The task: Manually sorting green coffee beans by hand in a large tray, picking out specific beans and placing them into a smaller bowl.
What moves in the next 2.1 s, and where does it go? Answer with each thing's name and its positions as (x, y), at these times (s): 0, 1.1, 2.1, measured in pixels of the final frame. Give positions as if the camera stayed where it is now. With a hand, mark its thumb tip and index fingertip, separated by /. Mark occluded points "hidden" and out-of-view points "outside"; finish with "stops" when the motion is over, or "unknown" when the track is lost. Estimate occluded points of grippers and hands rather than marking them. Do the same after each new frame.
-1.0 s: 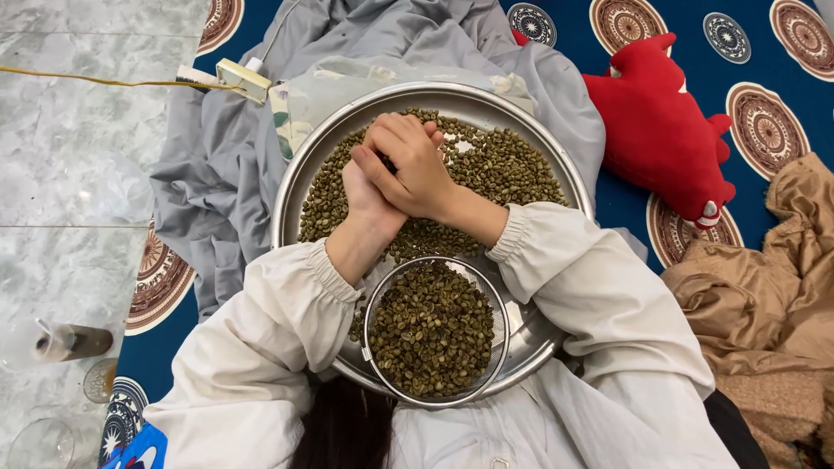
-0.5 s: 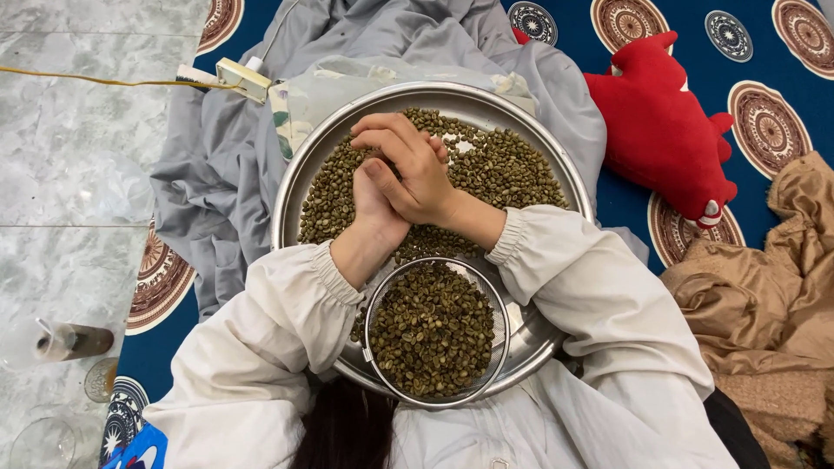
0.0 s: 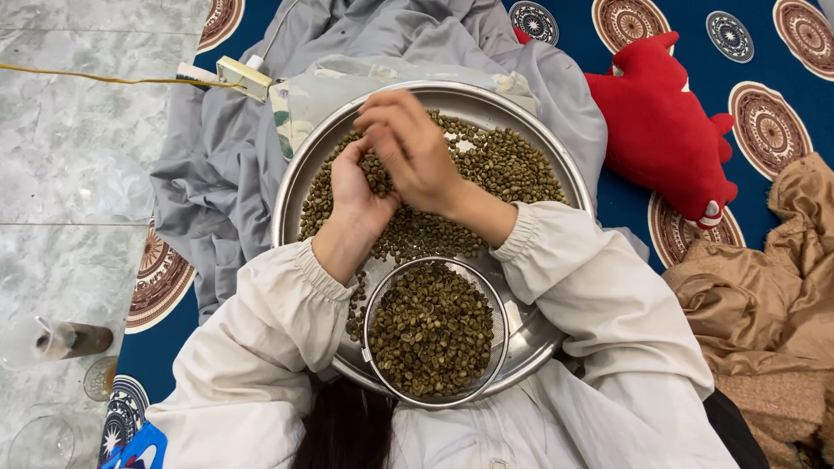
left hand: (358, 137)/(373, 138) (354, 145)/(391, 137) (361, 144)/(400, 136)
right hand: (374, 125)/(355, 126) (401, 144)/(394, 142) (420, 138)/(410, 136)

